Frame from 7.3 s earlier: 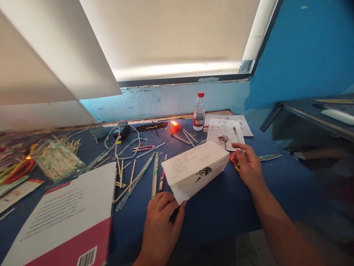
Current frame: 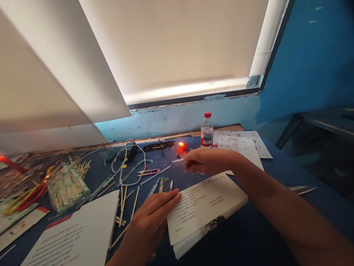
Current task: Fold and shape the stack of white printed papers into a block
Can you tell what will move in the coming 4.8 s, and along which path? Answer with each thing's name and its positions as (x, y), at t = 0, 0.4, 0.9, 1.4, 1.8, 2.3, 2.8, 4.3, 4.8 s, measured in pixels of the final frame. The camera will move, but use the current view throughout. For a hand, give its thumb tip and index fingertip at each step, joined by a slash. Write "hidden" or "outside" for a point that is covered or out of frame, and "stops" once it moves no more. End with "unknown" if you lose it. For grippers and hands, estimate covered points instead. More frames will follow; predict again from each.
folded block of white printed papers: (205, 212) (202, 210) (199, 205) (198, 205) (200, 208) stops
white glue stick with a burnt tip: (180, 160) (188, 147) (188, 142) stops
left hand: (166, 208)/(182, 198) (166, 203)/(178, 191) (171, 208)/(178, 192) (171, 208)/(176, 191) (175, 211)/(178, 192) stops
right hand: (192, 171)/(189, 174) (193, 156)/(186, 157) (191, 143)/(185, 143) (190, 148)/(184, 148) stops

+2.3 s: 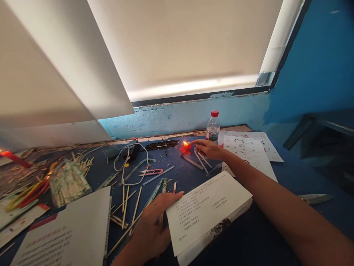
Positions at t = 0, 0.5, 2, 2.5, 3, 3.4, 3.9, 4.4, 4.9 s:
white glue stick with a burnt tip: (194, 143) (193, 142) (193, 143) (193, 143) (193, 142) (194, 142) (198, 134) (199, 140) (195, 140)
left hand: (179, 217)/(183, 195) (178, 218)/(182, 195) (180, 219)/(183, 196) (179, 217)/(183, 195) (179, 217)/(183, 195) (178, 218)/(183, 196) (158, 229)/(177, 202) (180, 264)/(185, 213) (176, 251)/(183, 212)
right hand: (195, 146)/(189, 146) (195, 147)/(188, 145) (196, 146)/(188, 145) (195, 146)/(188, 146) (195, 145)/(188, 145) (195, 145)/(189, 146) (207, 133)/(199, 135) (204, 139)/(198, 139) (200, 137)/(195, 138)

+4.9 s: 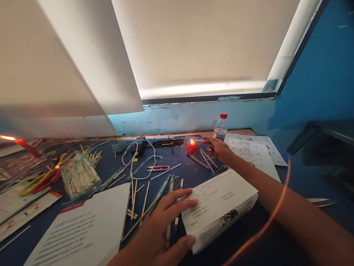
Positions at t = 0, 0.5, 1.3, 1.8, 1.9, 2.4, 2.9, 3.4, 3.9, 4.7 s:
white glue stick with a burnt tip: (202, 140) (226, 138) (253, 163) (244, 186) (239, 202) (222, 230) (222, 230) (225, 228) (233, 223) (248, 212)
left hand: (189, 240)/(196, 204) (196, 258)/(199, 220) (183, 219)/(199, 221) (187, 193)/(191, 195) (187, 193)/(190, 197) (187, 197)/(194, 194) (186, 200)/(193, 200) (185, 201)/(191, 201) stops
right hand: (208, 138)/(203, 138) (236, 136)/(227, 136) (267, 167)/(255, 160) (278, 186)/(256, 183) (275, 205)/(253, 201) (251, 242)/(227, 230) (250, 241)/(227, 233) (253, 237)/(231, 229) (259, 233)/(238, 224) (275, 221)/(253, 211)

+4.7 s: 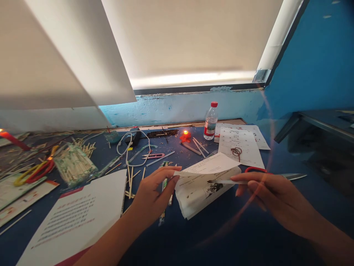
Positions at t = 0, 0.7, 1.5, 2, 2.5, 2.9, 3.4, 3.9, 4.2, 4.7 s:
white glue stick with a burnt tip: (229, 182) (238, 178) (251, 170) (250, 168) (250, 166) (250, 174) (251, 177) (290, 159) (260, 145) (259, 140)
left hand: (176, 178)/(181, 178) (178, 178)/(182, 178) (178, 180)/(182, 180) (177, 179)/(182, 181) (177, 181)/(182, 181) (178, 180)/(183, 181) (178, 181)/(184, 179) (178, 182)/(183, 182) (177, 187)/(186, 180) (172, 195)/(187, 182)
right hand: (249, 185)/(234, 181) (252, 177)/(239, 177) (264, 169)/(251, 171) (262, 173)/(252, 171) (264, 175)/(254, 173) (262, 186)/(250, 182) (267, 187)/(253, 184) (301, 158)/(289, 160) (260, 158)/(251, 155) (238, 159)/(240, 170)

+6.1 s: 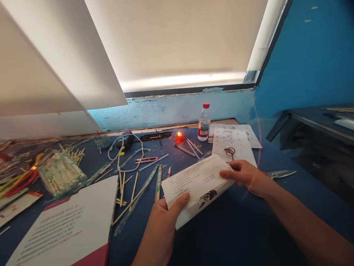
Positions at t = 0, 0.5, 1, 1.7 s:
left hand: (192, 192)/(192, 187) (191, 189)/(189, 183) (194, 191)/(189, 178) (176, 188)/(180, 188)
right hand: (220, 174)/(221, 177) (220, 175)/(219, 177) (221, 182)/(219, 184) (233, 173)/(239, 184)

